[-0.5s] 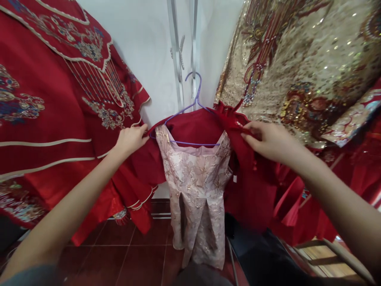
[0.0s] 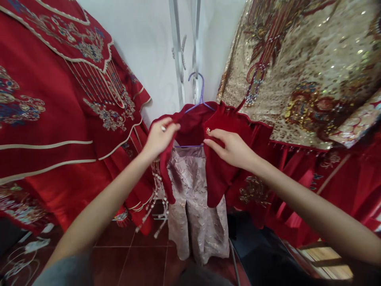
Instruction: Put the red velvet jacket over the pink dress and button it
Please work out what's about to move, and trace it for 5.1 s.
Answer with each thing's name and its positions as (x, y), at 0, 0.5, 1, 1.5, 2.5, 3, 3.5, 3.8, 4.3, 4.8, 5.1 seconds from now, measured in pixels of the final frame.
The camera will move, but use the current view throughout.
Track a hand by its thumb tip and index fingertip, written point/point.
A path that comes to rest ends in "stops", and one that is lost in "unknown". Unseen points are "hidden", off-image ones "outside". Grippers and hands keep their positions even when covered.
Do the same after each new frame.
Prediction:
red velvet jacket: (211, 147) (207, 156) (204, 159) (207, 159) (206, 159) (205, 159) (206, 155) (207, 156) (210, 156) (206, 154) (206, 154)
right hand: (207, 142)/(208, 146) (209, 152)/(212, 140) (207, 146)/(212, 143) (207, 148)/(208, 142) (203, 144)/(204, 140) (201, 146)/(204, 135) (196, 168)/(209, 139) (202, 172)/(207, 150) (225, 159)/(228, 148) (190, 177)/(187, 164) (191, 168)/(191, 163)

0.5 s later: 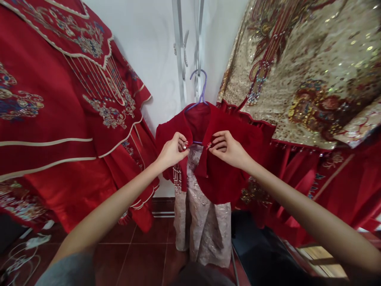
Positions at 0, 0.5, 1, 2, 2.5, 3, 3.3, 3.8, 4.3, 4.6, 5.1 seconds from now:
left hand: (188, 150)/(185, 142) (201, 144)/(201, 137) (200, 146)/(198, 144) (204, 145)/(201, 144) (200, 145)/(200, 144) (201, 144)/(202, 142) (198, 142)/(201, 143) (199, 145)/(205, 147) (183, 153)/(199, 162) (176, 159)/(183, 164) (185, 162)/(185, 161)
right hand: (210, 151)/(214, 139) (209, 145)/(214, 142) (209, 147)/(210, 141) (205, 143)/(205, 138) (203, 144)/(206, 134) (197, 167)/(211, 137) (204, 171)/(209, 149) (227, 158)/(230, 147) (192, 176)/(188, 163) (192, 167)/(193, 162) (189, 163)/(191, 161)

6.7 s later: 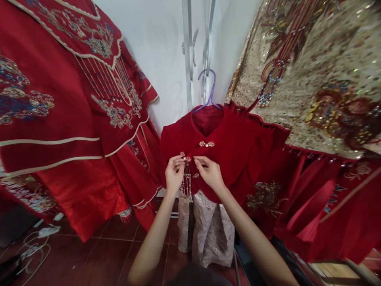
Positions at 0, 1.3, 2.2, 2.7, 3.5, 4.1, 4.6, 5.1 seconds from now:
left hand: (184, 164)/(183, 159) (193, 183)/(176, 169) (190, 183)/(186, 174) (190, 182)/(189, 176) (190, 182)/(190, 179) (184, 184)/(185, 180) (191, 181)/(191, 178) (190, 179)/(190, 180)
right hand: (197, 161)/(194, 159) (202, 183)/(202, 178) (195, 181)/(196, 182) (195, 179)/(196, 180) (194, 178)/(196, 180) (205, 182)/(205, 179) (199, 182)/(197, 176) (195, 180)/(196, 179)

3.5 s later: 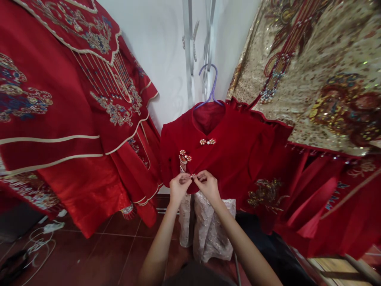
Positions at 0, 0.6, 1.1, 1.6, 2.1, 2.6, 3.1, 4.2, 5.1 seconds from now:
red velvet jacket: (213, 155) (212, 154) (212, 155) (212, 155) (212, 155) (212, 157) (212, 157) (216, 153) (212, 126)
left hand: (190, 180)/(190, 177) (184, 181)/(186, 177) (192, 178)/(192, 176) (191, 177)/(190, 177) (192, 175)/(190, 175) (186, 157)/(187, 157) (189, 157)/(187, 158) (208, 144)/(208, 146) (164, 117)/(168, 115)
right hand: (195, 176)/(197, 177) (206, 179)/(206, 176) (199, 179)/(198, 174) (196, 177)/(197, 177) (197, 179)/(199, 177) (203, 192)/(204, 188) (200, 193)/(202, 190) (220, 187)/(218, 184) (219, 124)/(245, 81)

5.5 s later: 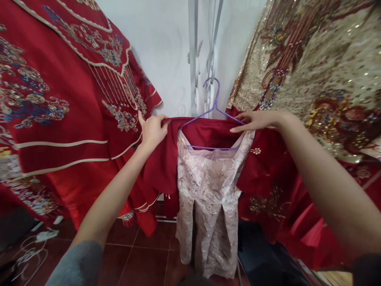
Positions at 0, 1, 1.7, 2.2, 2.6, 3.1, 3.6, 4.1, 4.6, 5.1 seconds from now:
red velvet jacket: (211, 133) (154, 171) (180, 181) (168, 169) (173, 170) (170, 171) (161, 175) (190, 205) (190, 197) (186, 191)
pink brocade dress: (208, 203) (211, 203) (220, 205) (214, 205) (215, 205) (213, 203) (210, 205) (230, 225) (240, 221) (239, 223)
left hand: (168, 122)/(170, 120) (150, 140)/(155, 138) (177, 134)/(184, 132) (173, 133)/(177, 132) (175, 137)/(181, 136) (177, 132)/(181, 129) (159, 145)/(158, 143) (199, 167)/(211, 169) (188, 157)/(196, 157) (195, 161)/(203, 161)
right hand: (231, 132)/(235, 123) (242, 128)/(242, 129) (253, 133)/(252, 133) (254, 132)/(252, 132) (253, 131)/(251, 133) (254, 128)/(253, 131) (266, 148)/(268, 152) (263, 153)/(264, 159) (307, 141)/(307, 143) (289, 127)/(289, 128)

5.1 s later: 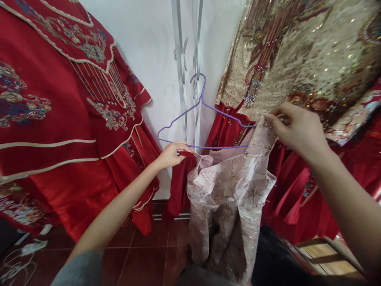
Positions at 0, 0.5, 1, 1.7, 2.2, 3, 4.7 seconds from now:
red velvet jacket: (179, 184) (184, 193) (152, 180) (155, 174) (167, 173) (161, 151) (197, 136)
pink brocade dress: (227, 208) (225, 206) (210, 200) (209, 197) (211, 195) (202, 189) (206, 193)
left hand: (186, 155)/(193, 156) (184, 149)/(191, 149) (151, 146)/(151, 145) (153, 138)/(155, 136) (166, 125)/(167, 124) (172, 110)/(172, 107) (163, 124)/(164, 124)
right hand: (267, 118)/(267, 119) (244, 118)/(243, 118) (243, 116)/(243, 118) (243, 117)/(246, 119) (242, 119)/(246, 123) (240, 117)/(237, 125) (251, 139)/(251, 136)

